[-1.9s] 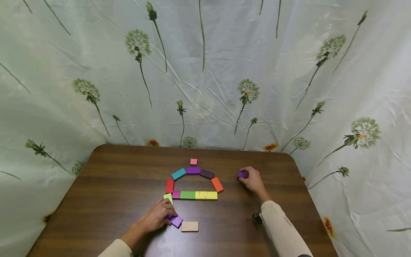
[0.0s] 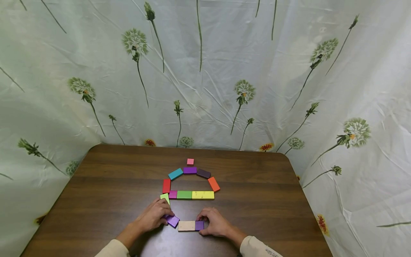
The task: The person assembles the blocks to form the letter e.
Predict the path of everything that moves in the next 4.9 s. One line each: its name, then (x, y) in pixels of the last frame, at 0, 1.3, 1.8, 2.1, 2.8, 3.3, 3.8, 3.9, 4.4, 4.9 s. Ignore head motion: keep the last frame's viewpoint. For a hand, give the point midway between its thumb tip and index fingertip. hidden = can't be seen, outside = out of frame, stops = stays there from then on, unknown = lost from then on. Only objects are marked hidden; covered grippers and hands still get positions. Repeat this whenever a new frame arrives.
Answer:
small light pink square block: (190, 161) (190, 161) (190, 161) (190, 161) (206, 166) (214, 207) (211, 223) (210, 224) stops
right hand: (196, 230) (193, 171) (187, 162) (186, 162) (203, 167) (210, 207) (206, 226) (206, 227) (204, 228) (203, 229)

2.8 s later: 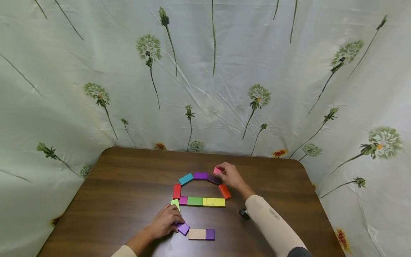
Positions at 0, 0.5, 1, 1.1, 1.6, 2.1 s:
small light pink square block: (218, 171) (226, 215) (223, 232) (222, 233) stops
right hand: (214, 172) (222, 215) (217, 234) (217, 235) (215, 237) (214, 237)

